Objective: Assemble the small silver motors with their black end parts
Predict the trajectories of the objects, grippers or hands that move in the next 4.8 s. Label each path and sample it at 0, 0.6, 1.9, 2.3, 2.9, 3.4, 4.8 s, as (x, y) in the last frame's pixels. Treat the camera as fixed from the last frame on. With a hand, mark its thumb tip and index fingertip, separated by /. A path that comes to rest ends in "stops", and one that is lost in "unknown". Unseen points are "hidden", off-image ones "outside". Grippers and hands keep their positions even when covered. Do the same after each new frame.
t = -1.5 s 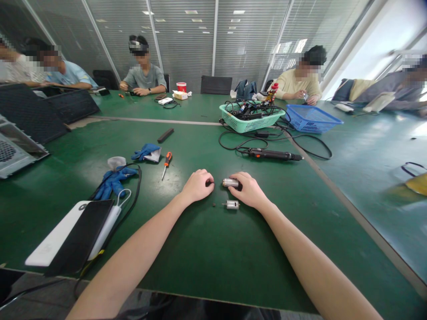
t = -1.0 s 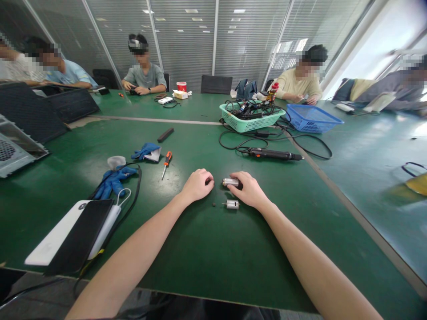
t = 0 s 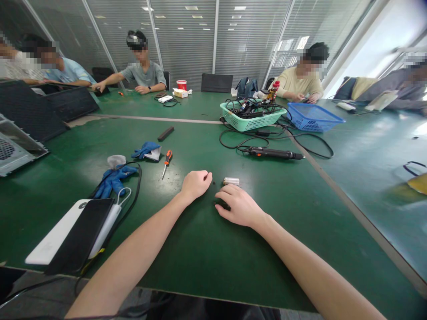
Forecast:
right hand: (218, 206)/(216, 200) (214, 205)/(215, 205) (315, 200)/(318, 198) (311, 204)/(314, 203) (315, 207)/(315, 205) (315, 207)/(318, 207) (312, 200)/(315, 199)

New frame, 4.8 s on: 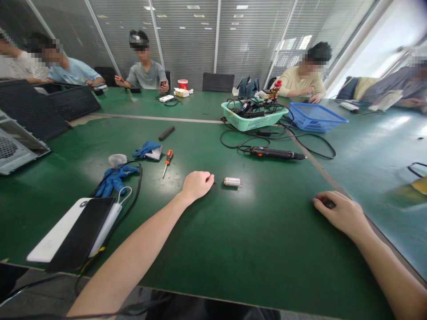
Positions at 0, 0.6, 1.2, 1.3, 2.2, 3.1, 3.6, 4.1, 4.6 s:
right hand: (314, 201)/(317, 200) (316, 201)/(318, 201) (318, 201)/(320, 201) (318, 202)/(320, 201) (316, 205)/(317, 204) (251, 188)/(247, 181) (222, 185)/(220, 179) stops

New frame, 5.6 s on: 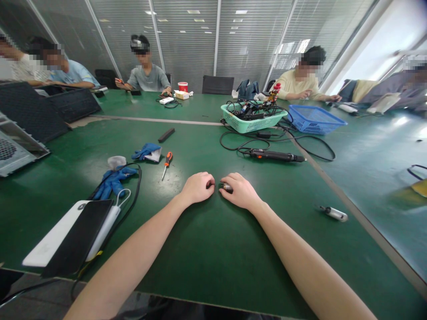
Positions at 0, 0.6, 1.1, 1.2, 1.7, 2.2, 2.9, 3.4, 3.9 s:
longer silver motor: (228, 188) (227, 186) (227, 187) (227, 187) (219, 186) (245, 186) (281, 187) (308, 193) (321, 196)
right hand: (223, 190)/(221, 184) (223, 190)/(221, 183) (222, 190)/(221, 183) (222, 190)/(221, 183) (215, 188)/(216, 185) (218, 187)/(218, 187) (274, 187)/(273, 186) (300, 194)/(301, 192) (311, 199)/(311, 189)

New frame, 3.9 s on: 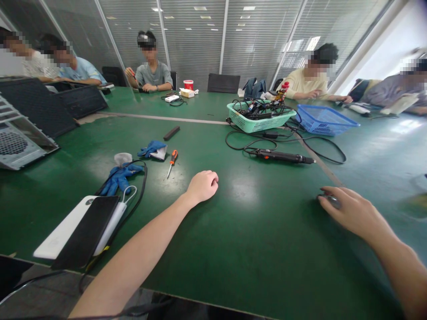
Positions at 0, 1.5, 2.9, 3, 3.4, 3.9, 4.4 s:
longer silver motor: (332, 199) (230, 188) (235, 186) stops
shorter silver motor: hidden (248, 199) (238, 202) stops
small black end part: hidden (238, 199) (229, 202) stops
left hand: (213, 183)/(216, 184) (219, 192)/(225, 185) (225, 191)/(225, 184) (226, 191)/(226, 184) (226, 191)/(227, 183) (221, 184)/(224, 182) (218, 181)/(217, 185)
right hand: (321, 202)/(321, 192) (241, 204)/(239, 186) (238, 207)/(238, 202) (237, 207)/(238, 202) (237, 207)/(237, 202) (237, 207)/(235, 199) (238, 205)/(234, 196)

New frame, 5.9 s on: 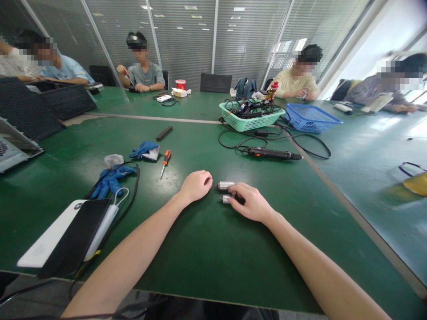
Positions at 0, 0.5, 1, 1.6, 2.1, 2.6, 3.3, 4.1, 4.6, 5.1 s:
shorter silver motor: (228, 199) (229, 202) (231, 207) (230, 205) (230, 206) (230, 206) (234, 205) stops
left hand: (210, 180)/(210, 183) (214, 184)/(213, 188) (215, 207)/(217, 204) (220, 209)/(220, 205) (220, 208)/(220, 207) (219, 208)/(218, 207) (218, 207)/(217, 206) (218, 209)/(217, 206) (210, 192)/(210, 192) (214, 179)/(217, 179)
right hand: (231, 200)/(230, 195) (232, 208)/(229, 201) (234, 213)/(230, 203) (233, 211)/(229, 204) (233, 212)/(229, 203) (233, 212)/(229, 204) (237, 211)/(232, 204) (237, 212)/(232, 201) (245, 194)/(241, 189) (230, 188)/(227, 182)

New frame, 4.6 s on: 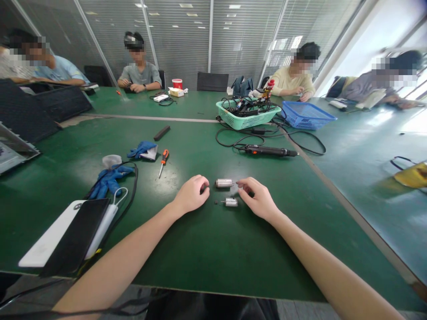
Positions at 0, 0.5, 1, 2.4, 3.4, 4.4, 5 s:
left hand: (207, 190)/(208, 190) (212, 177)/(214, 176) (214, 180)/(216, 178) (216, 180)/(217, 179) (211, 180)/(213, 180) (207, 175)/(208, 176) (203, 173)/(202, 176)
right hand: (241, 191)/(237, 186) (227, 185)/(224, 179) (228, 182)/(225, 175) (230, 183)/(227, 175) (232, 182)/(228, 175) (230, 181)/(230, 174) (226, 192)/(222, 190)

